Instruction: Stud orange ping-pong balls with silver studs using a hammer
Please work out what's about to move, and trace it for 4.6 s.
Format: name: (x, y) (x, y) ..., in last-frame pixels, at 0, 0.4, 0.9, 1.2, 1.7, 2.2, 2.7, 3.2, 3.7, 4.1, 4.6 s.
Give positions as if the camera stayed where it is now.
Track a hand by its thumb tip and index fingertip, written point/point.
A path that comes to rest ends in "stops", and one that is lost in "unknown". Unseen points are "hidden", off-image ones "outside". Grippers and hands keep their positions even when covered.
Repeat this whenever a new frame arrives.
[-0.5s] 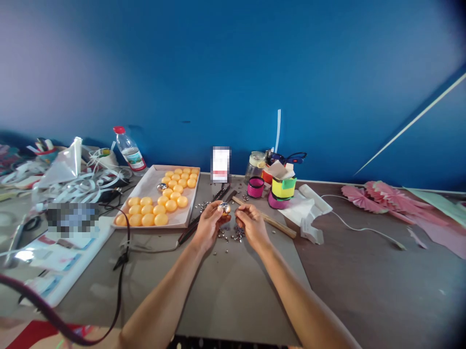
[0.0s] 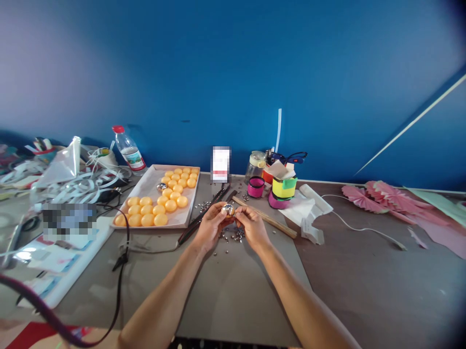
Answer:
right hand: (236, 213)/(237, 214) (233, 215)/(234, 216) (233, 214)/(237, 214) (234, 219)/(232, 218) (230, 228)/(227, 230) (235, 213)/(236, 215) (235, 214)/(236, 215) (234, 214)/(236, 216) (233, 214)/(239, 218) (237, 227)/(235, 224) (240, 220)/(235, 222)

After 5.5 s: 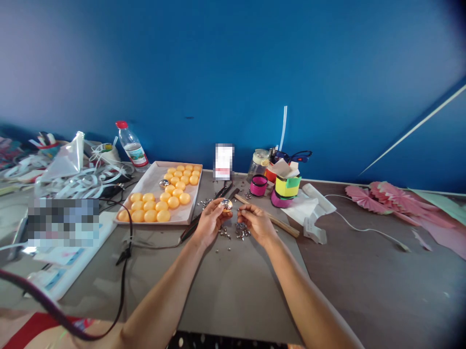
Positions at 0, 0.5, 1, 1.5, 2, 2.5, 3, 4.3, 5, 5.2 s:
orange ping-pong ball with silver studs: (227, 205) (231, 208) (230, 208) (233, 210) (234, 212) (228, 205) (228, 205) (232, 209) (232, 208) (228, 205)
left hand: (224, 205)/(225, 201) (230, 209)/(230, 203) (231, 210)/(231, 204) (232, 211)/(233, 205) (234, 213)/(233, 206) (226, 206)/(226, 200) (227, 207)/(226, 200) (232, 211)/(233, 205) (229, 209)/(231, 202) (224, 206)/(226, 198)
right hand: (242, 211)/(242, 209) (244, 209)/(243, 206) (241, 209)/(242, 210) (238, 212)/(240, 214) (237, 212)/(242, 216) (239, 225)/(237, 220) (240, 218)/(241, 220) (240, 212)/(243, 214) (244, 208)/(244, 210) (243, 216)/(241, 214)

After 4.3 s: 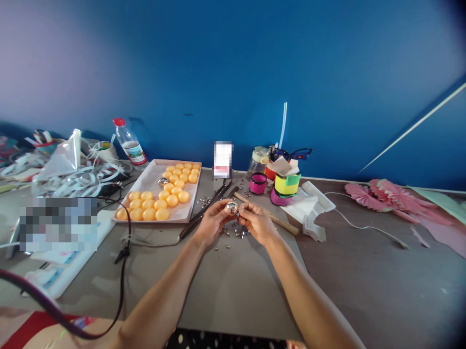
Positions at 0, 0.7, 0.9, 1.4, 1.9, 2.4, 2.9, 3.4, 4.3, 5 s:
left hand: (231, 209)/(232, 203) (229, 207)/(230, 200) (223, 204)/(225, 196) (223, 202)/(225, 198) (224, 204)/(226, 198) (224, 204)/(226, 198) (226, 205)/(226, 198) (226, 206)/(228, 199) (232, 212)/(232, 200) (234, 213)/(232, 201)
right hand: (240, 210)/(242, 212) (243, 206)/(243, 208) (242, 215)/(240, 212) (240, 222)/(237, 221) (238, 224)/(232, 224) (231, 224)/(228, 223) (240, 207)/(240, 209) (242, 209)/(243, 205) (237, 210)/(238, 211) (235, 211)/(240, 211)

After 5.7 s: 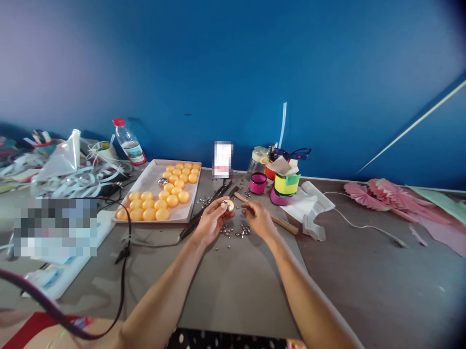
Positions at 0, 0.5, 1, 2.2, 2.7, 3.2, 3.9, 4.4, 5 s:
right hand: (244, 210)/(241, 208) (243, 226)/(237, 228) (243, 223)/(238, 226) (240, 212)/(240, 213) (238, 210)/(238, 210) (237, 211)/(237, 212) (235, 211)/(239, 212) (239, 216)/(238, 211) (238, 224)/(233, 222)

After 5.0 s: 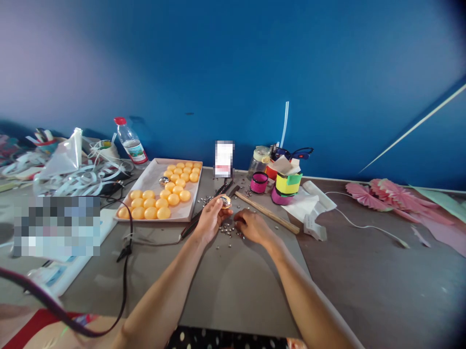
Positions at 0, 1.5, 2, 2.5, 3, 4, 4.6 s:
orange ping-pong ball with silver studs: (225, 202) (232, 206) (233, 208) (234, 209) (228, 205) (218, 202) (213, 201)
wooden-handled hammer: (264, 210) (264, 210) (264, 210) (264, 210) (264, 210) (260, 199) (255, 207)
left hand: (223, 199)/(226, 198) (230, 206)/(235, 203) (231, 207)/(238, 205) (233, 208)/(239, 206) (222, 200)/(232, 201) (209, 194)/(223, 201) (205, 193)/(218, 200)
right hand: (239, 223)/(234, 222) (239, 209)/(240, 212) (241, 209)/(243, 214) (238, 210)/(243, 211) (255, 204)/(253, 201) (260, 200)/(257, 199) (250, 204)/(249, 205)

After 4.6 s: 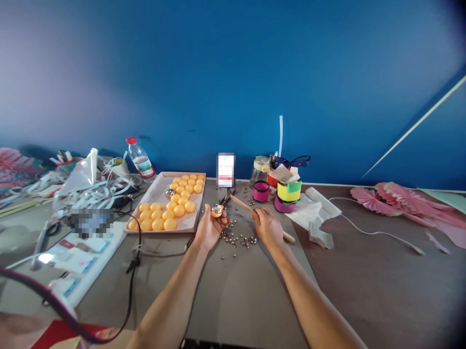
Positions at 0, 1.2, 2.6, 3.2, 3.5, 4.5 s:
orange ping-pong ball with silver studs: (217, 210) (213, 210) (222, 212) (226, 214) (226, 214) (230, 216)
wooden-handled hammer: (258, 215) (251, 216) (270, 221) stops
left hand: (209, 203)/(222, 209) (205, 203)/(216, 211) (218, 206)/(225, 208) (221, 207)/(230, 210) (222, 208)/(231, 211) (230, 212)/(235, 214)
right hand: (254, 213)/(253, 214) (252, 216)/(247, 216) (257, 218)/(250, 210) (255, 220)/(251, 219) (251, 220)/(248, 220) (236, 223)/(235, 223)

